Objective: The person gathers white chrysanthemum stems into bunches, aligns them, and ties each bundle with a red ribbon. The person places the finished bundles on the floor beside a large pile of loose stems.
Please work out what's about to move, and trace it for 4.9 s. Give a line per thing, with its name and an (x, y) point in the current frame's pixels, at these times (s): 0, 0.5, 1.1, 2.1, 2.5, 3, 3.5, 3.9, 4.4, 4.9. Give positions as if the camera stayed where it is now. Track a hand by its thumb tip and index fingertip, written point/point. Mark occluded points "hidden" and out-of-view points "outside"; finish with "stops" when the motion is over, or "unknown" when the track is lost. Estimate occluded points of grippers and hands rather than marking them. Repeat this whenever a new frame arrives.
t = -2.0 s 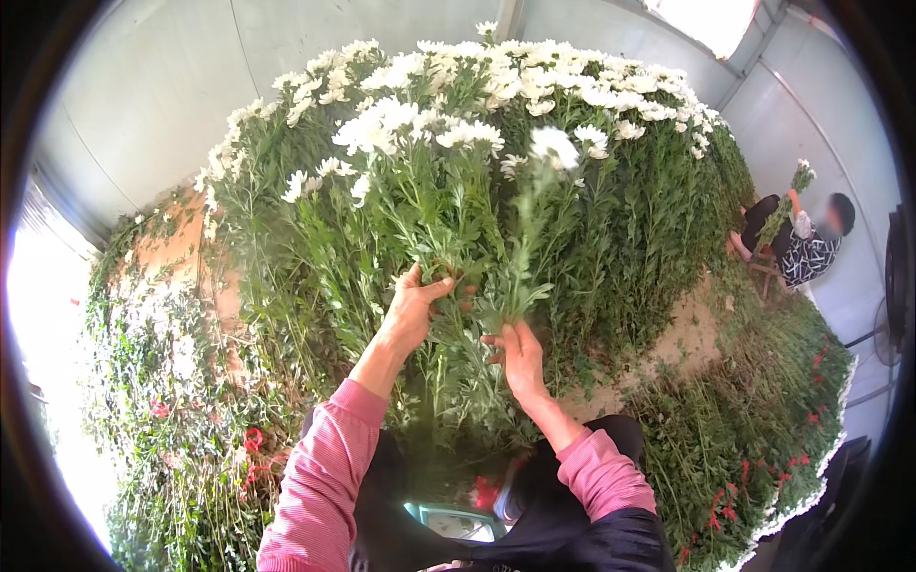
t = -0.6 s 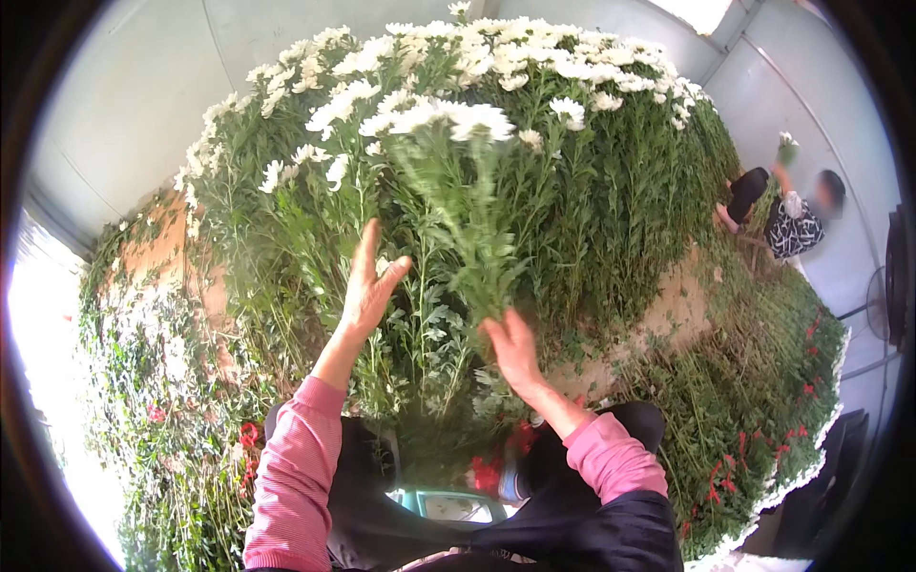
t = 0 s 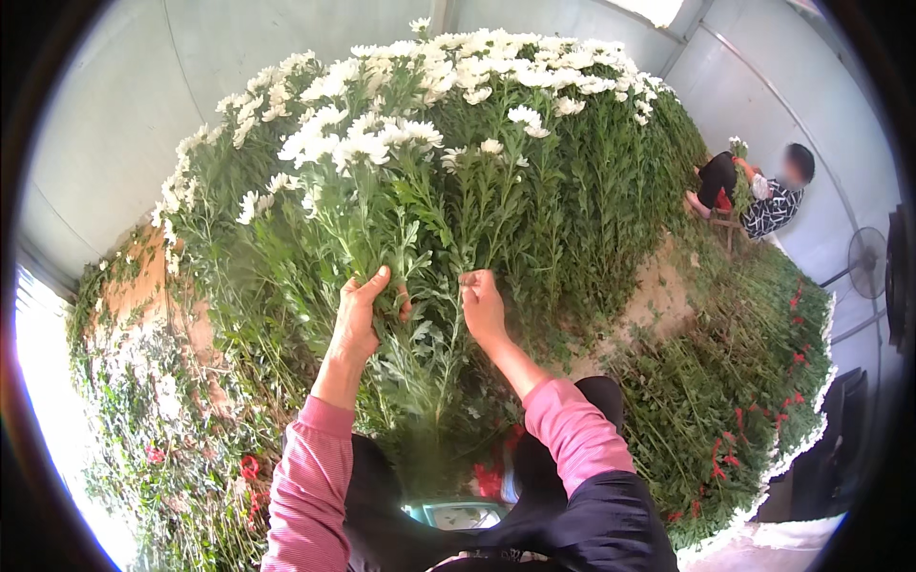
bunch of white chrysanthemums: (375, 265) (364, 263) (371, 270) (295, 276) (305, 276) (352, 263) (328, 267) (337, 260) (351, 254) (335, 283)
left hand: (385, 267)/(390, 274) (371, 266)/(384, 268) (376, 271)/(398, 268) (308, 273)/(311, 267) (321, 273)/(329, 271) (363, 269)/(381, 256) (338, 272)/(358, 264) (350, 259)/(369, 261) (356, 263)/(368, 257) (340, 284)/(357, 282)
right hand: (460, 283)/(468, 279) (456, 284)/(453, 278) (425, 349)/(431, 332) (402, 342)/(403, 329) (490, 250)/(509, 251) (441, 319)/(437, 315) (456, 257)/(465, 241) (505, 175)/(510, 168) (415, 306)/(414, 285) (429, 275)/(424, 275)

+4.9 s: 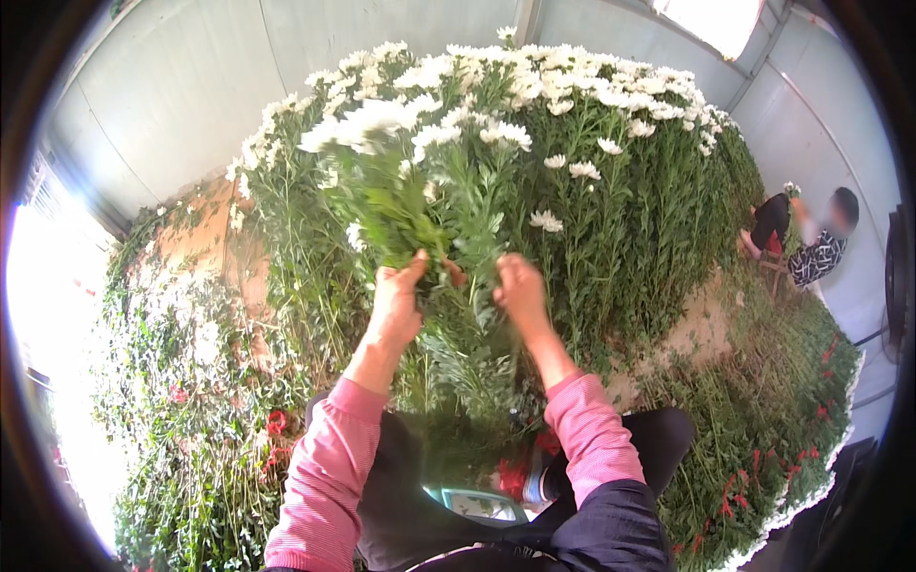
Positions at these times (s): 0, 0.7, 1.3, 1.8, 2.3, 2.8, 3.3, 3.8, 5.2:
bunch of white chrysanthemums: (418, 250) (289, 342) (324, 300) (355, 300) (370, 296) (339, 310) (359, 293) (362, 295) (361, 304)
left hand: (423, 251)/(439, 253) (281, 332)/(291, 324) (323, 290)/(346, 287) (366, 304)/(369, 294) (386, 318)/(404, 320) (354, 308)/(367, 313) (371, 287)/(385, 288) (369, 288)/(393, 291) (361, 283)/(374, 294)
right hand: (499, 263)/(494, 263) (433, 303)/(448, 294) (422, 327)/(420, 316) (388, 362)/(394, 349) (357, 283)/(366, 248) (425, 241)/(446, 239) (404, 256)/(406, 241) (378, 314)/(374, 289) (549, 201)/(547, 195)

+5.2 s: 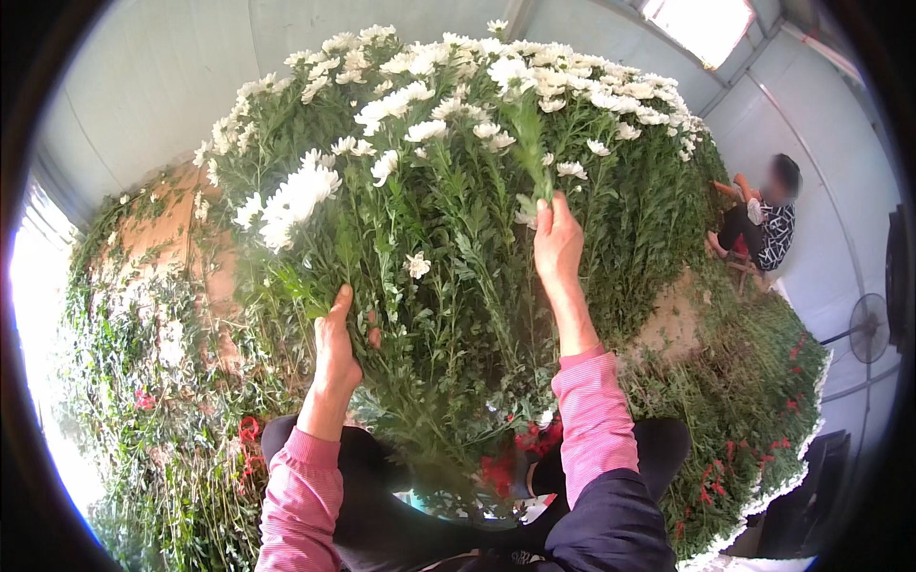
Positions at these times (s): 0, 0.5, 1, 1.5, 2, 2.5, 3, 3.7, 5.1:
bunch of white chrysanthemums: (343, 307) (358, 298) (366, 289) (394, 270) (389, 268) (369, 307) (530, 356) (769, 351) (525, 483)
left hand: (344, 284)/(357, 296) (362, 285)/(375, 296) (377, 282)/(384, 284) (399, 280)/(408, 275) (385, 289)/(381, 278) (404, 318)/(402, 298) (515, 412)/(511, 377) (667, 398)/(682, 327) (470, 518)/(505, 452)
right hand: (543, 201)/(540, 195) (460, 243)/(480, 224) (491, 232)/(493, 221) (415, 283)/(414, 272) (417, 312)/(417, 296) (402, 363)/(424, 343) (639, 325)/(636, 320) (775, 416)/(793, 360) (551, 490)/(574, 461)

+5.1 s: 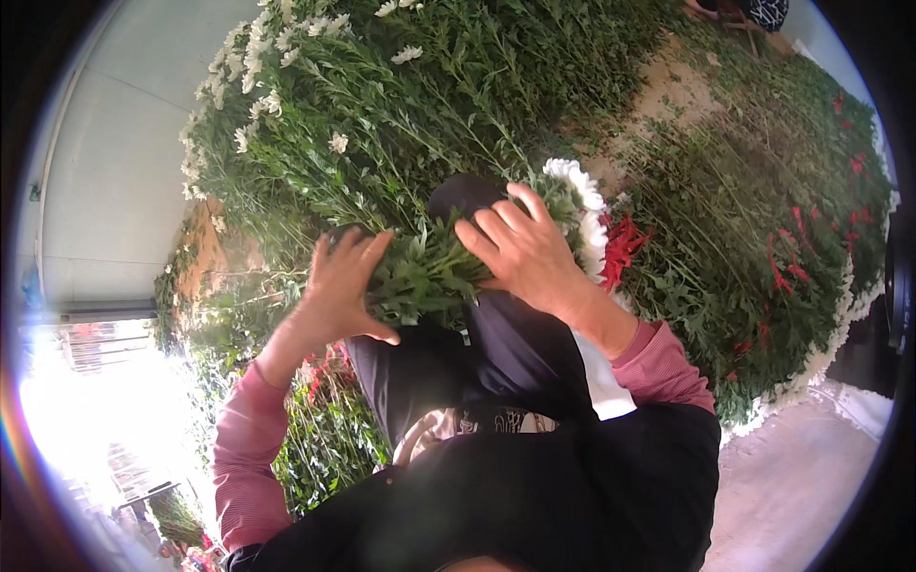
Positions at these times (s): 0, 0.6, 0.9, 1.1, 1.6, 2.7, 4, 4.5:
bunch of white chrysanthemums: (429, 269) (463, 223) (449, 205) (452, 205) (401, 202) (373, 218) (415, 201) (431, 263)
red ribbon: hidden hidden hidden hidden hidden (408, 238) (415, 274) (405, 236)
left hand: (396, 325)/(387, 239) (427, 282)/(407, 260) (435, 305)/(432, 265) (430, 307)/(432, 280) (398, 274)/(393, 266) (386, 274)/(387, 250) (387, 257)/(372, 232) (418, 265)/(412, 248)
right hand: (481, 275)/(468, 226) (458, 210)/(454, 197) (458, 202)/(434, 187) (468, 209)/(432, 189) (595, 224)/(604, 223) (480, 186)/(444, 195) (427, 306)/(437, 309) (407, 160)/(399, 194)

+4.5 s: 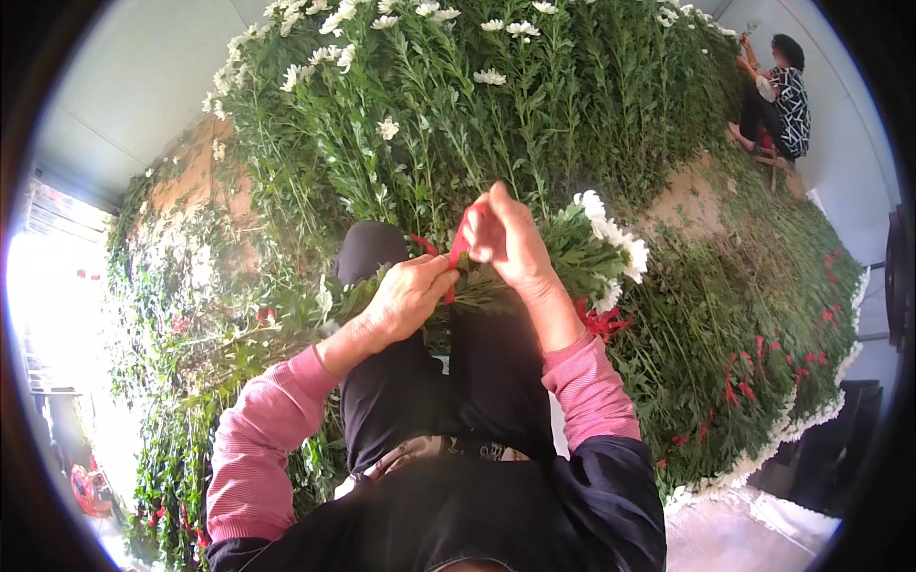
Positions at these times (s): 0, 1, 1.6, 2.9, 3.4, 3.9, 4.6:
bunch of white chrysanthemums: (465, 289) (457, 294) (509, 269) (479, 243) (478, 243) (496, 246) (527, 259)
red ribbon: (457, 255) (445, 270) (440, 258) (377, 244) (392, 248) (399, 251) (417, 247)
left hand: (452, 286)/(451, 267) (454, 293)/(463, 277) (444, 255)/(453, 258) (406, 246)/(407, 248) (396, 226)/(387, 216) (409, 237)/(395, 240) (434, 271)/(436, 256)
right hand: (495, 186)/(475, 215) (435, 252)/(439, 242) (455, 264)/(451, 261) (412, 256)/(410, 234) (415, 250)/(416, 228) (438, 249)/(441, 250) (421, 279)/(429, 263)

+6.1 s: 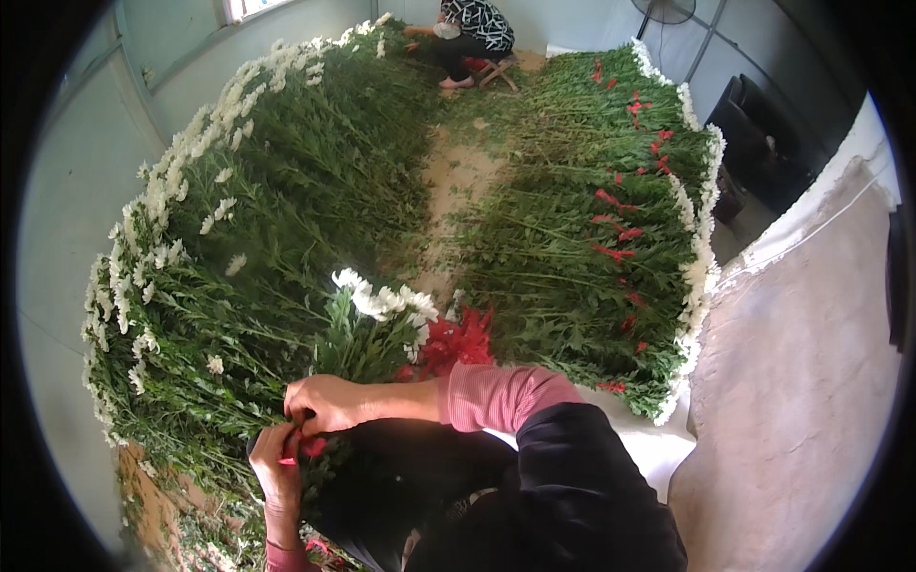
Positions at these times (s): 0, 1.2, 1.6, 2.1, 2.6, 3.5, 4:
bunch of white chrysanthemums: (329, 393) (445, 343) (601, 348) (569, 356) hidden hidden hidden
red ribbon: (301, 446) (323, 395) (586, 342) (588, 375) hidden hidden hidden
left hand: (293, 436)/(289, 431) (268, 421)/(240, 397) (379, 375)/(389, 314) (303, 446)/(282, 414) (264, 379)/(256, 372) (212, 342)/(216, 338) (215, 339)/(214, 339)
right hand: (309, 432)/(308, 422) (414, 358)/(407, 348) (627, 349)/(622, 334) (596, 373)/(605, 355) (293, 321)/(289, 302) (282, 374)/(285, 373) (291, 389)/(298, 392)

